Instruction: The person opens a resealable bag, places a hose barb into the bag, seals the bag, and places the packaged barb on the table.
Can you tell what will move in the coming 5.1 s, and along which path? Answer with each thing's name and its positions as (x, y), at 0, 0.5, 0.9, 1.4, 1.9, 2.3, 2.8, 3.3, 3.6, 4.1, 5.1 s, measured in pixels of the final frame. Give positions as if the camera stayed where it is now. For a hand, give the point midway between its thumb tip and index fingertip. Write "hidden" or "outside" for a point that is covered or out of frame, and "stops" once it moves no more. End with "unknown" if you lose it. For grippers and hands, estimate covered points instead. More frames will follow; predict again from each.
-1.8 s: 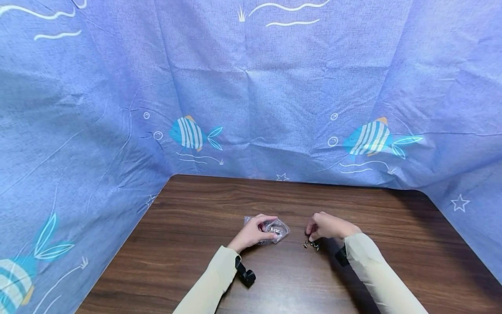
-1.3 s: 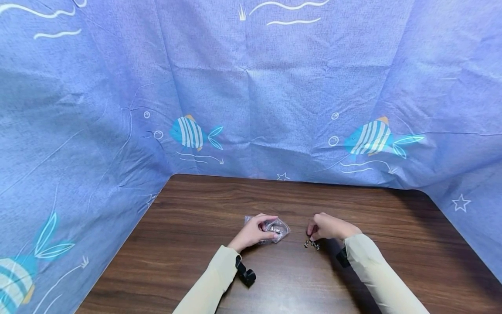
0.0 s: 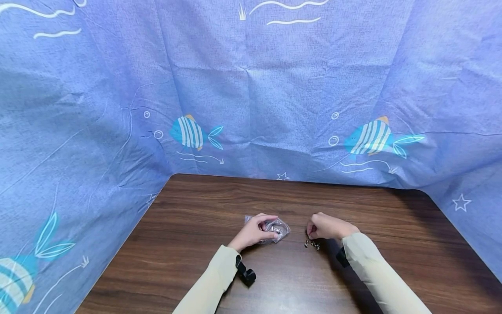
small metal hose barb: (309, 239) (306, 234) (302, 229) (294, 224) (287, 223) (283, 221) hidden hidden hidden hidden hidden
right hand: (311, 239) (309, 235) (304, 230) (296, 226) (289, 225) (285, 224) (285, 225) (295, 231) (301, 235) (308, 243) (307, 242)

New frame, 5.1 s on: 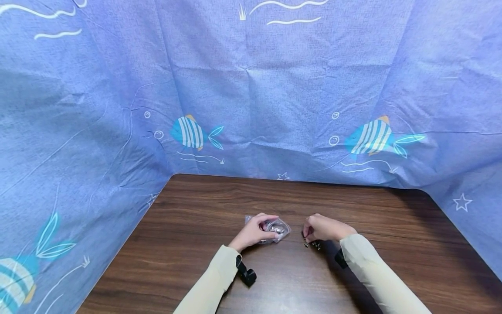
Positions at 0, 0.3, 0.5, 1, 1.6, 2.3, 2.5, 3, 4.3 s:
small metal hose barb: (306, 241) (306, 240) (305, 238) (299, 232) (293, 228) (286, 223) (284, 222) (284, 222) hidden
right hand: (307, 242) (308, 241) (307, 240) (301, 234) (295, 229) (288, 227) (287, 226) (284, 226) (302, 234)

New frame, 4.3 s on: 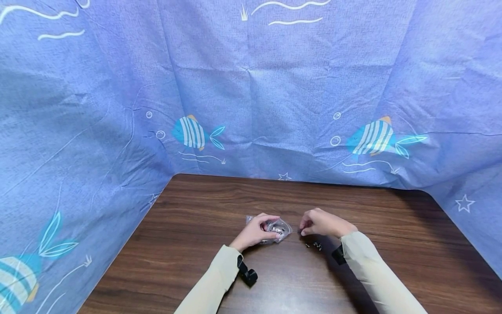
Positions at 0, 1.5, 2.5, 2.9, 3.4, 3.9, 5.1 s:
small metal hose barb: (308, 246) (306, 244) (298, 233) (293, 228) (286, 223) (283, 222) hidden
right hand: (303, 235) (309, 246) (302, 235) (296, 231) (288, 227) (285, 226) (304, 234)

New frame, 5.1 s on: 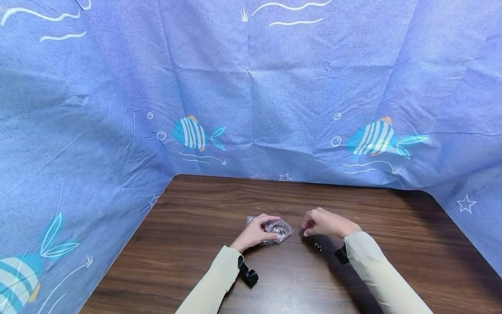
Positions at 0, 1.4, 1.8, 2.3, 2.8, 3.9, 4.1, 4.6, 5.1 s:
small metal hose barb: (316, 244) (313, 242) (312, 241) (309, 238) (300, 232) (288, 224) (286, 223) (286, 224) hidden
right hand: (305, 234) (314, 243) (314, 243) (311, 239) (304, 232) (290, 227) (289, 227) (288, 228) (295, 230)

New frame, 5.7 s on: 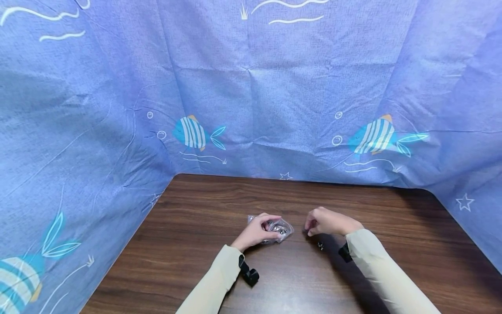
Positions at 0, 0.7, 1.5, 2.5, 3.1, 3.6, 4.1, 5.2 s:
small metal hose barb: (320, 245) (320, 245) (320, 244) (316, 239) (307, 232) (298, 227) (291, 224) hidden
right hand: (309, 235) (322, 243) (323, 248) (318, 242) (309, 233) (299, 229) (294, 226) (299, 229)

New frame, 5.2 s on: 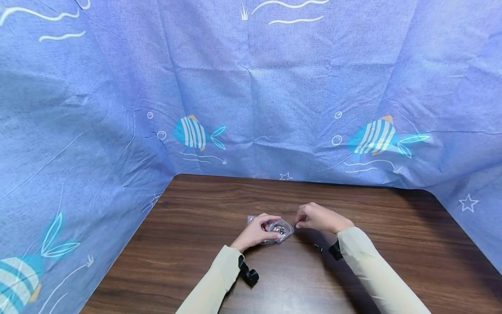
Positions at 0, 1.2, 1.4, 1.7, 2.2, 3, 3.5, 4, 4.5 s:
small metal hose barb: (316, 245) (317, 246) (317, 246) (316, 246) (316, 244) (311, 240) (306, 233) (298, 228) (290, 225)
right hand: (298, 228) (318, 247) (318, 248) (318, 249) (318, 247) (316, 242) (309, 235) (300, 230) (294, 228)

